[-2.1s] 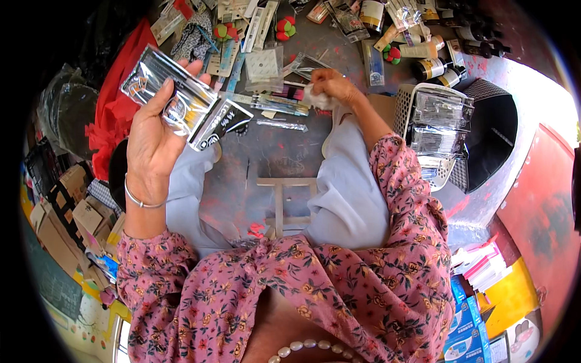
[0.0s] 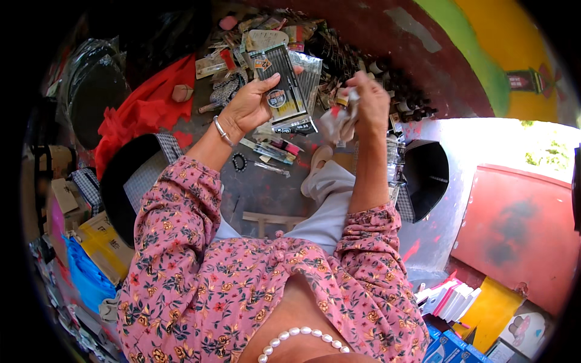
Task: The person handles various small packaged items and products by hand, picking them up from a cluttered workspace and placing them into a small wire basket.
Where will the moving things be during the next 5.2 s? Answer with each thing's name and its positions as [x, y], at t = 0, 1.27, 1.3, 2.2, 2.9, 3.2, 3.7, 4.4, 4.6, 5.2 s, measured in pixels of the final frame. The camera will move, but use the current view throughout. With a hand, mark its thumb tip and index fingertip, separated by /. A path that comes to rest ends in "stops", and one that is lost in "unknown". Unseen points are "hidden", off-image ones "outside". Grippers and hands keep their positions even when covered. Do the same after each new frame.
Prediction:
crumpled white cloth: [339, 122] [356, 100] [355, 96] [313, 133] [331, 128] [327, 134] [303, 80] [335, 123] [362, 117] [322, 107]
bunch of yellow-tipped pen refill packs: [285, 88] [300, 122] [299, 120] [289, 95] [300, 102] [287, 101] [289, 112] [287, 91] [277, 94] [277, 79]
left hand: [279, 75]/[296, 69] [302, 114]/[307, 108] [299, 110]/[303, 105] [273, 69]/[289, 71] [282, 73]/[301, 79] [292, 91]/[303, 82] [285, 84]/[300, 87] [276, 71]/[292, 74] [274, 69]/[291, 69] [282, 74]/[291, 64]
right hand: [354, 75]/[346, 83] [375, 68]/[381, 66] [374, 68]/[377, 68] [312, 90]/[308, 96] [310, 99]/[309, 110] [319, 88]/[321, 104] [293, 82]/[302, 66] [322, 103]/[321, 108] [353, 95]/[350, 95] [304, 109]/[309, 109]

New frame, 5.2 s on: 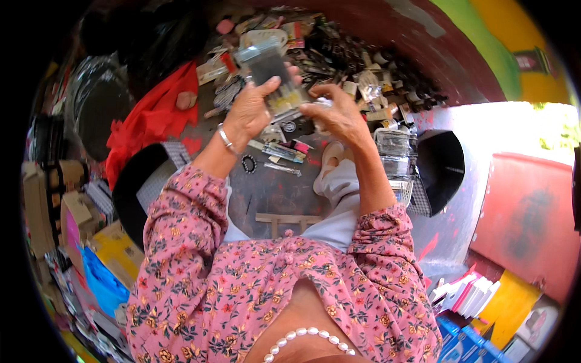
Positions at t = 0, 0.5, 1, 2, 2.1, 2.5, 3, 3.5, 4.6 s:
crumpled white cloth: [322, 105] [349, 113] [347, 127] [323, 81] [320, 75] [299, 100] [274, 134] [294, 94] [389, 203]
bunch of yellow-tipped pen refill packs: [272, 82] [284, 70] [247, 79] [293, 141] [297, 133] [279, 82] [246, 63] [285, 66] [382, 182]
left hand: [276, 75]/[286, 64] [266, 74]/[275, 74] [248, 67]/[257, 57] [303, 125]/[310, 113] [307, 133]/[317, 118] [272, 80]/[299, 85] [215, 55]/[243, 50] [265, 68]/[284, 68] [288, 105]/[298, 106]
right hand: [303, 109]/[309, 108] [302, 108]/[305, 105] [307, 118]/[309, 106] [283, 83]/[287, 70] [326, 63]/[332, 54] [268, 100]/[274, 82] [268, 108]/[265, 110] [314, 68]/[307, 70] [395, 182]/[393, 187]

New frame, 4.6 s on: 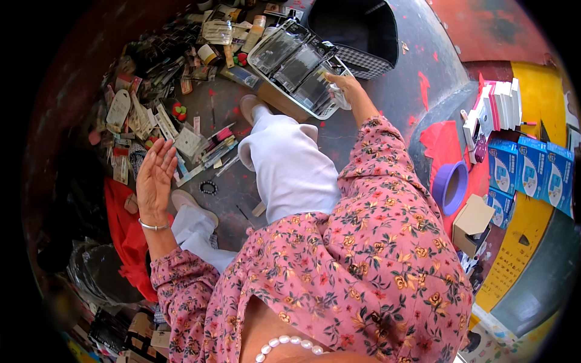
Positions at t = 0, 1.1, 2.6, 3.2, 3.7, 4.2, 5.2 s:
crumpled white cloth: [340, 97] [165, 81] [152, 184] [149, 203] [153, 206] [152, 208] [157, 201]
bunch of yellow-tipped pen refill packs: [314, 87] hidden [301, 54] stops
left hand: [152, 153]/[162, 140] [109, 181]/[113, 175] [133, 192]/[148, 178] [131, 194]/[139, 182] [139, 192]/[147, 182] [140, 195]/[148, 183] [143, 186]/[152, 178]
right hand: [325, 76]/[328, 81] [136, 78]/[148, 79] [137, 180]/[143, 180] [140, 131]/[143, 127] [173, 83]/[175, 62] [173, 65]/[174, 60] [215, 80]/[214, 77]

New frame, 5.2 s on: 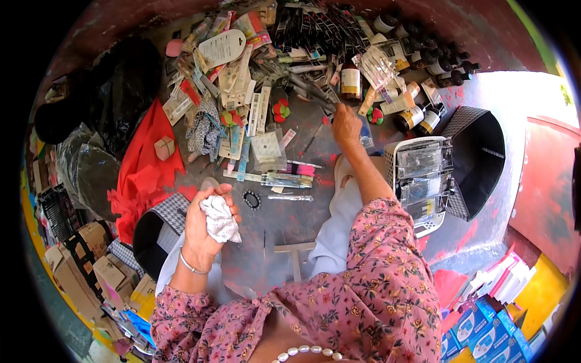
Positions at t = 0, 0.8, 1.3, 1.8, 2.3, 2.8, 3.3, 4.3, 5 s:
crumpled white cloth: [220, 219] [227, 223] [230, 221] [233, 220] [237, 222] [238, 222] [239, 218] [238, 207] [238, 213]
black pen refill pack with red label: [316, 93] [300, 125] [300, 119] [310, 119] [297, 111] [300, 116] [250, 173] [235, 178] [239, 181]
clear plastic pen refill pack: hidden hidden hidden hidden hidden hidden [306, 126] [295, 111] [313, 130]
shiny clear plastic packet: [304, 85] [284, 119] [288, 117] [295, 121] stops
left hand: [210, 188]/[227, 189] [219, 188]/[236, 190] [222, 189]/[239, 190] [224, 188]/[242, 189] [229, 190]/[246, 192] [231, 192]/[247, 193] [243, 185]/[240, 176] [237, 184]/[237, 187] [238, 184]/[237, 203]
right hand: [336, 112]/[337, 107] [300, 137]/[316, 128] [301, 133]/[311, 125] [307, 134]/[306, 121] [290, 134]/[293, 108] [300, 115]/[297, 108] [250, 180]/[247, 169] [287, 134]/[308, 124] [314, 133]/[316, 137]

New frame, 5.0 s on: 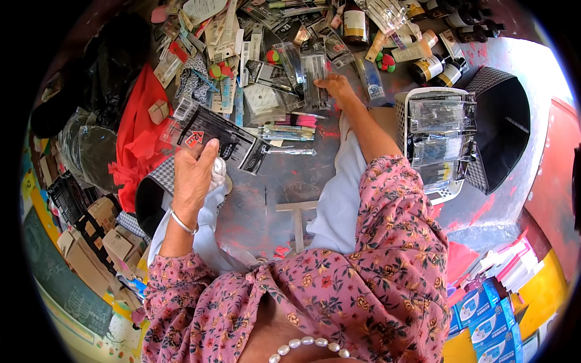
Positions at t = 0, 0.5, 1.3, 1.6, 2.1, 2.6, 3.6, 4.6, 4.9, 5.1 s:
crumpled white cloth: [217, 172] [218, 175] [224, 176] [222, 181] [215, 177] [206, 178] [209, 177] [232, 89] [262, 78] [264, 85]
black pen refill pack with red label: [216, 136] [218, 139] [211, 145] [212, 146] [213, 145] [210, 147] [235, 145] [248, 31] [244, 35] [248, 39]
black pen refill pack with red label: hidden hidden hidden [294, 47] [294, 47] [294, 58] [204, 122] [271, 45] [265, 46] [271, 51]
clear plastic pen refill pack: [315, 78] [329, 78] stops
left hand: [216, 140]/[216, 161] [216, 140]/[215, 162] [219, 147]/[222, 145] [221, 155]/[222, 153] [212, 143]/[208, 163] [196, 139]/[204, 147] [207, 130]/[223, 117] [217, 26]/[250, 46] [227, 37]/[259, 49] [244, 38]/[271, 52]
right hand: [315, 81]/[319, 85] [328, 84]/[339, 80] [217, 138]/[190, 121] [222, 141]/[204, 129] [286, 81]/[303, 71] [311, 75]/[306, 75] [254, 120]/[237, 115] [304, 122]/[257, 78] [234, 92]/[242, 74] [247, 108]/[250, 100]

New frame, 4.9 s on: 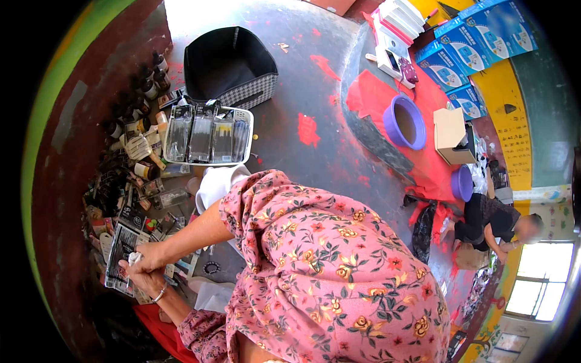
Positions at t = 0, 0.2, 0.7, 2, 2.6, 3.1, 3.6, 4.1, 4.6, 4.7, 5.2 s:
crumpled white cloth: [135, 260] [140, 259] [160, 293] [141, 254] [158, 267] [163, 270] [127, 294] [151, 302] [172, 271] [186, 273] [173, 286]
black pen refill pack with red label: [123, 254] [124, 254] [140, 289] [144, 298] [158, 304] [158, 300] [170, 305] [147, 295] [148, 303] [149, 298] [139, 279]
black pen refill pack with red label: [127, 249] [128, 248] [141, 304] [146, 311] [149, 310] [158, 311] [172, 316] [148, 300] [149, 314] [152, 314] [143, 305]
left hand: [121, 263]/[133, 248] [123, 256]/[135, 244] [131, 286]/[134, 283] [131, 303]/[131, 294] [143, 309]/[143, 294] [142, 294]/[136, 285] [159, 295]/[143, 282] [146, 286]/[141, 283] [139, 300]/[130, 293] [140, 297]/[132, 287] [139, 298]/[127, 282]
right hand: [134, 276]/[134, 266] [146, 272]/[146, 269] [146, 291]/[148, 286] [127, 247]/[134, 250] [145, 275]/[145, 273] [154, 279]/[157, 274] [144, 295]/[140, 292] [166, 303]/[162, 299] [153, 286]/[158, 270] [163, 290]/[169, 275] [161, 280]/[162, 268]

